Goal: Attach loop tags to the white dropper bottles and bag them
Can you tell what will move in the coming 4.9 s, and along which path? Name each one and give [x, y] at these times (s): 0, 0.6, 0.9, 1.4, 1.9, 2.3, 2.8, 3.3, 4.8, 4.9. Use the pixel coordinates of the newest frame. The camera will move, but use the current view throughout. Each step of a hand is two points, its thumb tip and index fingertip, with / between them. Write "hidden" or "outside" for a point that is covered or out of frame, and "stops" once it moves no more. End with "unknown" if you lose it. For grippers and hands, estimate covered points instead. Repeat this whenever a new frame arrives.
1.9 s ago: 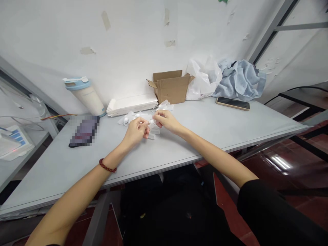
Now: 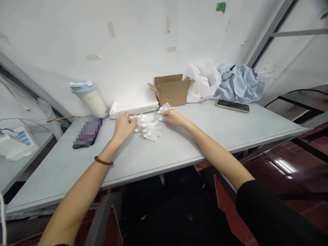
white dropper bottle: [162, 118] [164, 109] [165, 108] [159, 117] [158, 119] [158, 119] [157, 121] [156, 122] [153, 123] [153, 123]
left hand: [137, 118]/[137, 117] [146, 120]/[146, 121] [147, 121]/[147, 122] [154, 126]/[153, 130] stops
right hand: [166, 121]/[161, 118] [168, 110]/[166, 108] [167, 103]/[168, 104] [156, 109]/[165, 113] [155, 110]/[164, 115] [155, 110]/[163, 115] [154, 112]/[164, 115] [155, 114]/[162, 118] [152, 116]/[160, 119] [152, 116]/[159, 120]

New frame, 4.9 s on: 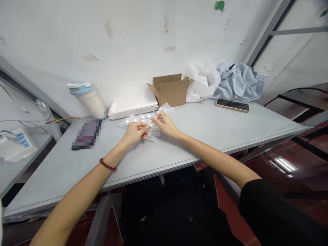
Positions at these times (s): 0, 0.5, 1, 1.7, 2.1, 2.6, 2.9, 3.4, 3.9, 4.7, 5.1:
white dropper bottle: [152, 123] [144, 120] [134, 118] hidden hidden hidden hidden hidden hidden hidden hidden
white dropper bottle: hidden hidden [164, 111] [158, 116] [157, 117] [156, 120] [156, 120] [156, 121] [155, 123] stops
left hand: [153, 127]/[150, 129] [142, 119]/[141, 121] [137, 120]/[134, 114] [149, 122]/[149, 123] [152, 125]/[150, 130] [152, 127]/[151, 132] [152, 127]/[151, 132] [152, 129]/[150, 135] [153, 131]/[149, 139] stops
right hand: [151, 117]/[159, 120] [161, 107]/[162, 109] [167, 115]/[166, 111] [159, 110]/[165, 116] [157, 109]/[164, 115] [155, 113]/[162, 118] [155, 113]/[162, 118] [153, 115]/[160, 120] [153, 119]/[158, 124] [152, 121]/[157, 124] [152, 121]/[155, 125]

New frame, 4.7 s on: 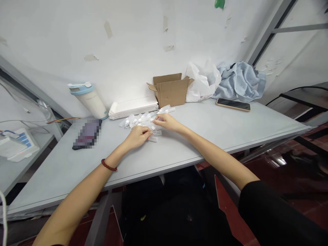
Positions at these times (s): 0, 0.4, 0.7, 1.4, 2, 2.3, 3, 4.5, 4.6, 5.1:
white dropper bottle: [153, 125] [153, 125] [153, 125] [152, 121] [141, 118] [136, 116] hidden hidden hidden hidden
white dropper bottle: hidden hidden hidden hidden hidden [160, 114] [159, 114] [155, 118] stops
left hand: [153, 132]/[149, 140] [153, 133]/[149, 140] [153, 133]/[149, 140] [149, 127]/[149, 132] [139, 120]/[135, 129] [135, 119]/[129, 127] [148, 124]/[146, 130] [151, 125]/[150, 127] stops
right hand: [152, 121]/[156, 124] [152, 121]/[155, 125] [152, 122]/[155, 124] [152, 112]/[157, 119] [167, 115]/[163, 112] [162, 118]/[159, 116] [161, 107]/[163, 111] [157, 113]/[159, 117] stops

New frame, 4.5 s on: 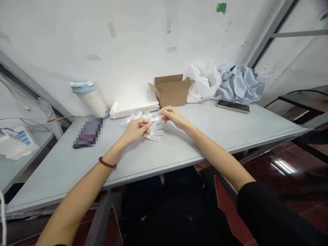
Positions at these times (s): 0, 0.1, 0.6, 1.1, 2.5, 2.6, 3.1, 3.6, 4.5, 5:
left hand: [153, 125]/[151, 127] [153, 125]/[151, 127] [153, 127]/[152, 129] [155, 130]/[153, 133] [155, 129]/[154, 131] [155, 131]/[155, 131] [157, 131]/[155, 132] [156, 128]/[153, 130] stops

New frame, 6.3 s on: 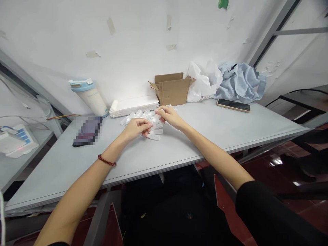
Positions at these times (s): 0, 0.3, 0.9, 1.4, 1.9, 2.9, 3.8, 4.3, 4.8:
white dropper bottle: [155, 119] [145, 118] [139, 114] hidden hidden hidden hidden hidden hidden
white dropper bottle: hidden hidden [169, 111] [162, 110] [155, 121] [155, 123] [155, 125] stops
left hand: [154, 125]/[151, 128] [145, 119]/[143, 122] [142, 117]/[141, 124] [147, 119]/[146, 125] [150, 123]/[150, 125] [153, 126]/[152, 130] [154, 129]/[152, 133] stops
right hand: [155, 109]/[158, 114] [173, 106]/[170, 104] [172, 113]/[168, 110] [164, 112]/[164, 110] [158, 122]/[158, 118] [158, 124]/[158, 121] [157, 127]/[155, 124] stops

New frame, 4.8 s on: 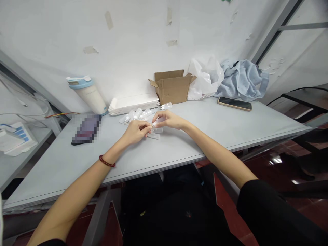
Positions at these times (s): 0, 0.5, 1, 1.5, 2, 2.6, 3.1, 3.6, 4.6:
white dropper bottle: [154, 124] [153, 122] [152, 120] [138, 113] [138, 113] hidden hidden hidden hidden
white dropper bottle: hidden hidden hidden hidden [168, 109] [159, 111] [158, 114] [157, 115] [153, 117]
left hand: [154, 128]/[151, 132] [152, 119]/[151, 127] [152, 122]/[148, 127] [139, 113]/[135, 116] [136, 111]/[135, 117] [152, 123]/[151, 122] [154, 125]/[152, 127] [152, 123]/[152, 127] [150, 121]/[149, 125]
right hand: [155, 127]/[154, 123] [155, 124]/[154, 120] [154, 120]/[154, 118] [166, 114]/[161, 108] [171, 110]/[168, 108] [162, 106]/[165, 111] [161, 108]/[163, 112] [160, 108]/[161, 113] [154, 112]/[155, 115]

